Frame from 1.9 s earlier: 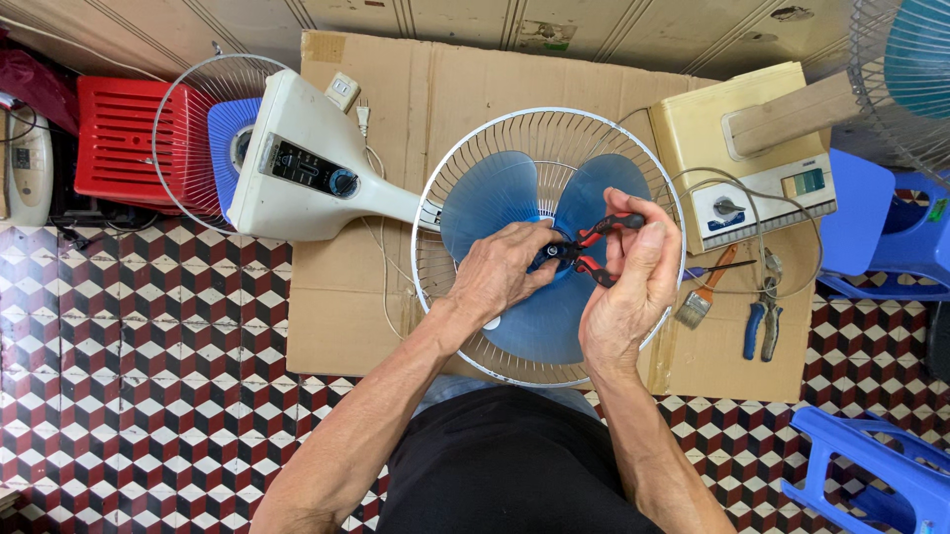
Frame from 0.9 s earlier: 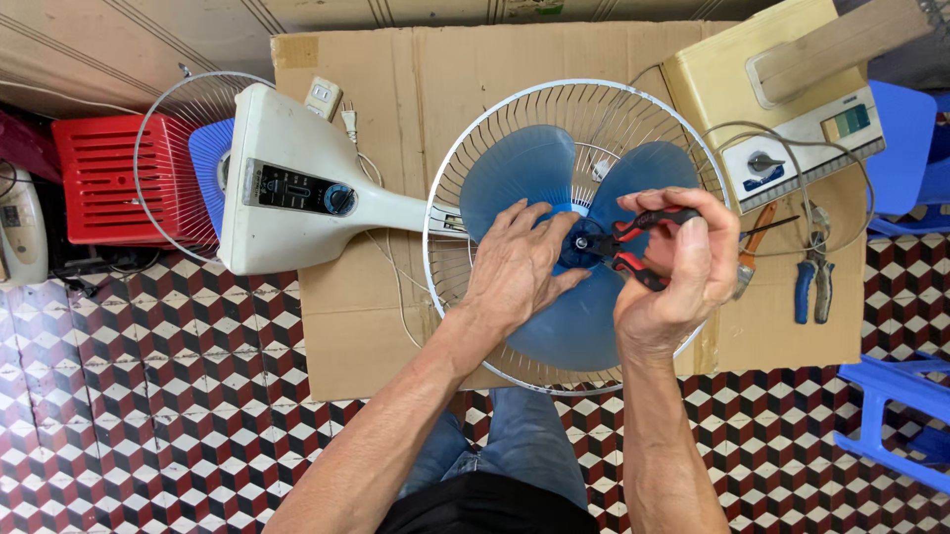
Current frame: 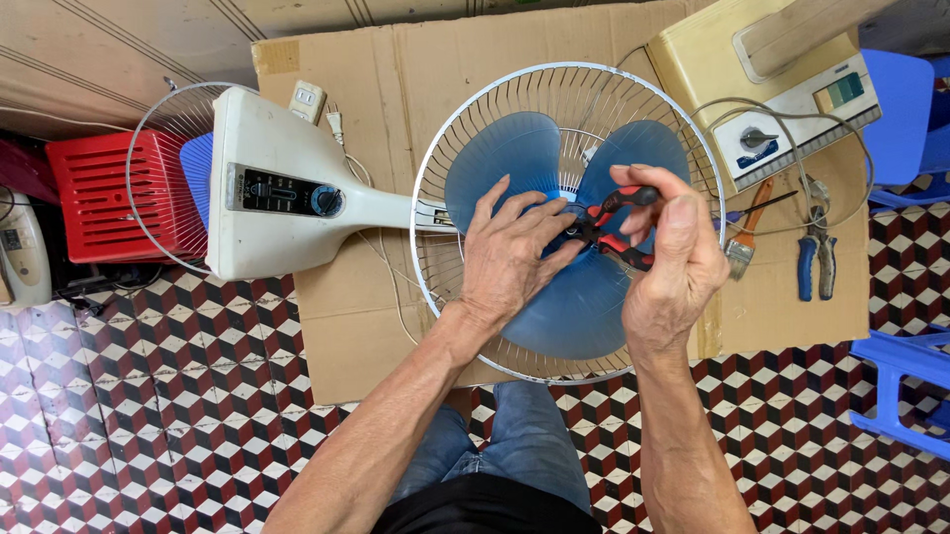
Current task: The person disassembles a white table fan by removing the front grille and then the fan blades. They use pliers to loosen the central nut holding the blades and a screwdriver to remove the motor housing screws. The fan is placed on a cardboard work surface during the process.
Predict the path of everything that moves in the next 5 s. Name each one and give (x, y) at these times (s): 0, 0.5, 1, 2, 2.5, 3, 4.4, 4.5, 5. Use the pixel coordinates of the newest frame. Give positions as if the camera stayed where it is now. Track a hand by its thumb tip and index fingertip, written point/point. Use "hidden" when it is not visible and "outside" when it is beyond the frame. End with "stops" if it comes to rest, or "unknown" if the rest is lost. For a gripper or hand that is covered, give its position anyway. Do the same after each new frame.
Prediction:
red and black pliers: (606, 228) (609, 231) (612, 232) (612, 225) (613, 226) (603, 217) (777, 275) stops
blue and grey pliers: (816, 240) (816, 240) (816, 240) (816, 240) (816, 240) (816, 240) (812, 308) (782, 308) (679, 219)
left hand: (578, 248)/(570, 217) (581, 251)/(574, 216) (581, 252)/(575, 215) (571, 269)/(553, 200) (562, 270)/(556, 203) (571, 248)/(564, 212) (744, 289)/(728, 279) (772, 288)/(763, 283) (650, 243)/(660, 233)
right hand: (687, 203)/(636, 177) (693, 213)/(654, 169) (695, 220)/(663, 177) (682, 178)/(653, 176) (677, 179)/(652, 167) (720, 173)/(678, 135) (870, 307)/(818, 308) (868, 310)/(805, 318) (758, 236)/(764, 171)

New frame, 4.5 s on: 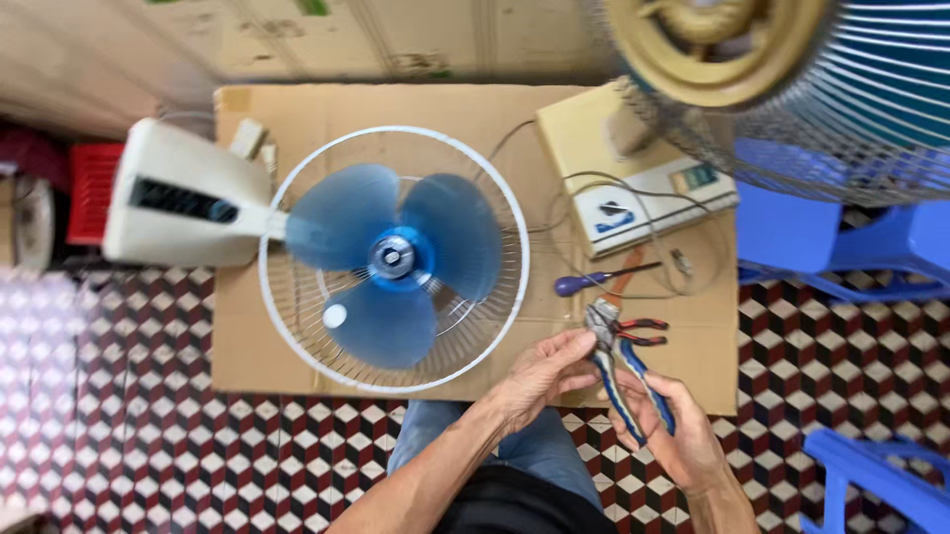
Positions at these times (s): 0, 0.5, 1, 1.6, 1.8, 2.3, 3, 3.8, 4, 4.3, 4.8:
blue and grey pliers: (620, 368) (461, 269) (414, 240) (404, 239) (395, 240) (371, 239) (374, 242) (370, 246) (386, 244) (554, 266) (718, 325)
blue three-blade fan propeller: (395, 257) (395, 257) (395, 257) (395, 257) (395, 257) (395, 257) (408, 255) (387, 257) (395, 251) (424, 254) (433, 251)
small metal nut: (392, 257) (392, 257) (392, 257) (392, 257) (392, 257) (392, 257) (389, 251) (416, 253) (423, 253) (431, 254) (434, 249)
left hand: (576, 338)/(588, 337) (427, 271)/(447, 265) (400, 256)/(424, 247) (401, 258)/(429, 249) (402, 256)/(437, 251) (396, 277)/(433, 275) (471, 340)/(436, 289) (389, 270)/(385, 229) (394, 271)/(393, 237) (416, 262)/(420, 241) (426, 255)/(431, 244)
right hand: (651, 374)/(608, 373) (454, 269)/(477, 220) (426, 245)/(434, 190) (398, 252)/(416, 187) (374, 238)/(403, 180) (384, 224)/(389, 193) (391, 221)/(384, 199) (377, 254)/(397, 195) (395, 255)/(413, 228) (597, 273)/(604, 264) (736, 345)/(729, 336)

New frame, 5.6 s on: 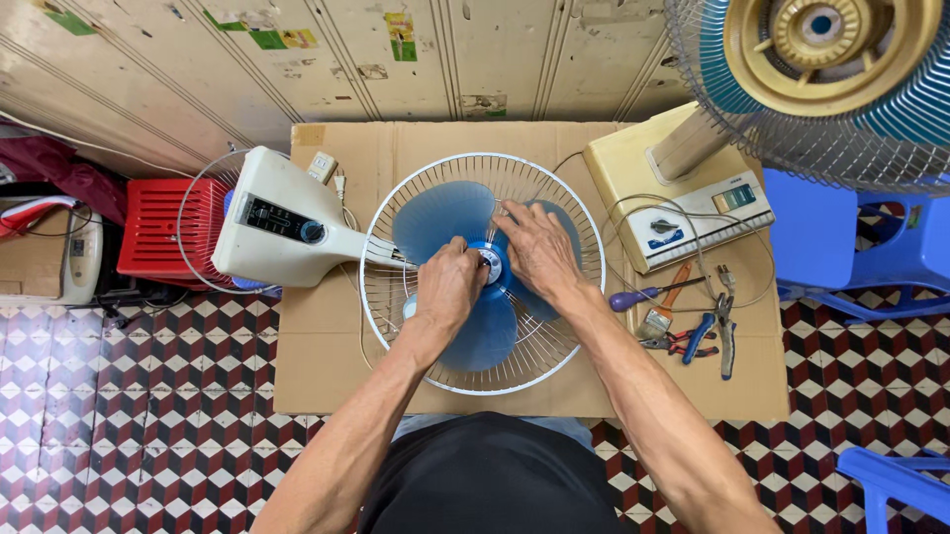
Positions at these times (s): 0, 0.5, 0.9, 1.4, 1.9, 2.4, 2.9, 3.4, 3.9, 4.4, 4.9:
left hand: (484, 272)/(474, 267) (483, 284)/(462, 260) (484, 304)/(458, 253) (483, 300)/(458, 251) (480, 298)/(451, 248) (479, 301)/(461, 256) stops
right hand: (515, 245)/(498, 216) (500, 266)/(502, 251) (479, 278)/(482, 266) (486, 275)/(484, 265) (484, 276)/(492, 254) (498, 287)/(484, 264) (501, 282)/(480, 263) (490, 284)/(485, 262) (486, 278)/(487, 257) stops

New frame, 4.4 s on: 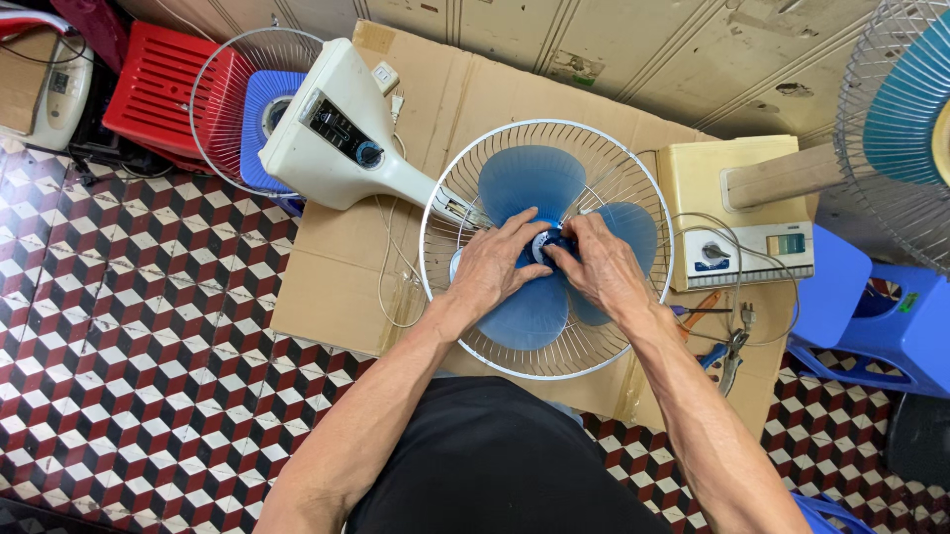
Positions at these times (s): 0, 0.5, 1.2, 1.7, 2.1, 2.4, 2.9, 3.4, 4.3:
blue three-blade fan propeller: (546, 246) (545, 246) (545, 245) (545, 246) (546, 246) (550, 247) (548, 247) (549, 246) (574, 245)
small metal nut: (551, 246) (550, 246) (549, 245) (549, 244) (550, 245) (556, 247) (552, 246) (553, 246) (612, 285)
left hand: (547, 276)/(544, 225) (544, 275)/(543, 224) (544, 274)/(542, 223) (544, 275)/(542, 224) (546, 276)/(544, 224) (547, 276)/(546, 225) (548, 277)/(546, 225) (547, 276)/(545, 224) (582, 284)/(581, 260)
right hand: (555, 252)/(566, 233) (559, 253)/(562, 233) (558, 252)/(561, 233) (552, 253)/(560, 235) (551, 253)/(563, 238) (555, 257)/(565, 240) (549, 255)/(565, 242) (563, 251)/(568, 244) (623, 297)/(619, 287)

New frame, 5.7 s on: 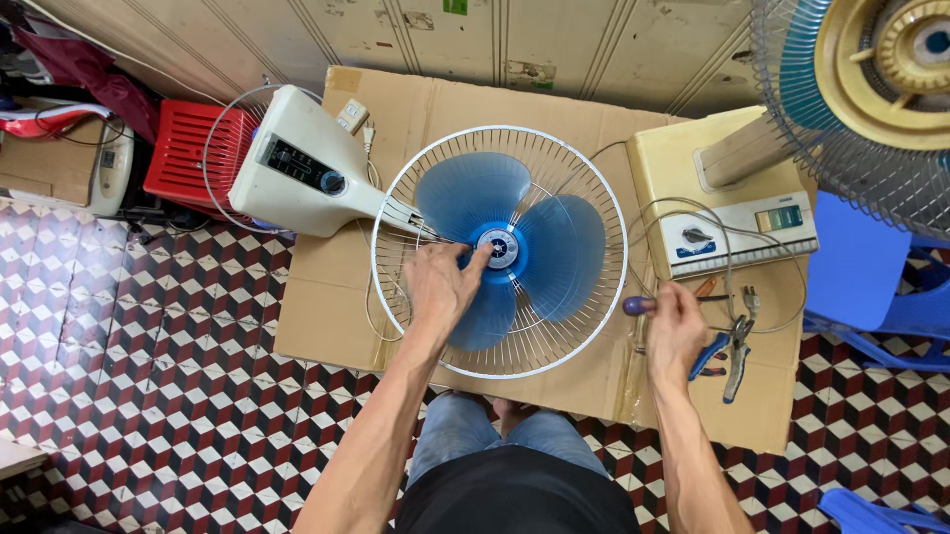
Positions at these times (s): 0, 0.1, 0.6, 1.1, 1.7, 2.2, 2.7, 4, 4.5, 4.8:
blue three-blade fan propeller: (497, 248) (501, 249) (497, 250) (495, 224) (392, 201) outside (254, 142) (193, 133) stops
left hand: (490, 252)/(466, 250) (499, 250)/(472, 250) (499, 249)/(469, 249) (480, 235)/(466, 234) (306, 352)/(341, 326) (16, 226)/(44, 214) (232, 195)/(245, 199) (148, 187)/(160, 171) (405, 263)/(412, 231) (446, 271)/(440, 218)
right hand: (662, 291)/(655, 287) (659, 302)/(639, 306) (496, 307)/(491, 313) (499, 308)/(490, 304) (416, 297)/(409, 284) (136, 330)/(158, 293) (322, 353)/(340, 334) (283, 303)/(313, 282) (455, 320)/(462, 302) (643, 342)/(639, 328)

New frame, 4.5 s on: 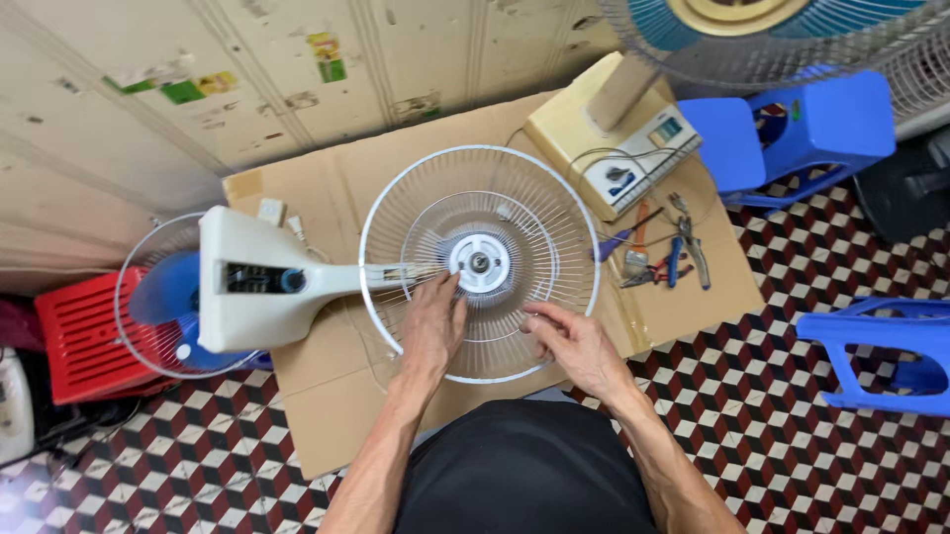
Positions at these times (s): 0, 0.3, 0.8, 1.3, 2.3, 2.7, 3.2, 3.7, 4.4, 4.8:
purple-handled screwdriver: (625, 234) (625, 234) (638, 238) (629, 267) (514, 249) (508, 249) (499, 247) (497, 251) (493, 257) (477, 261)
left hand: (466, 303)/(458, 273) (498, 295)/(471, 252) (503, 296)/(465, 248) (499, 297)/(460, 252) (483, 285)/(477, 267) (483, 282)/(477, 267) (483, 280)/(476, 267) (483, 279)/(477, 266) (488, 279)/(481, 265) (487, 277)/(477, 256)
right hand: (542, 325)/(533, 309) (674, 273)/(663, 265) (609, 245)/(613, 262) (628, 274)/(623, 287) (516, 234)/(522, 216) (506, 238)/(510, 221) (485, 238)/(496, 220) (487, 246)/(494, 231) (479, 256)/(503, 241) (503, 266)/(478, 271)

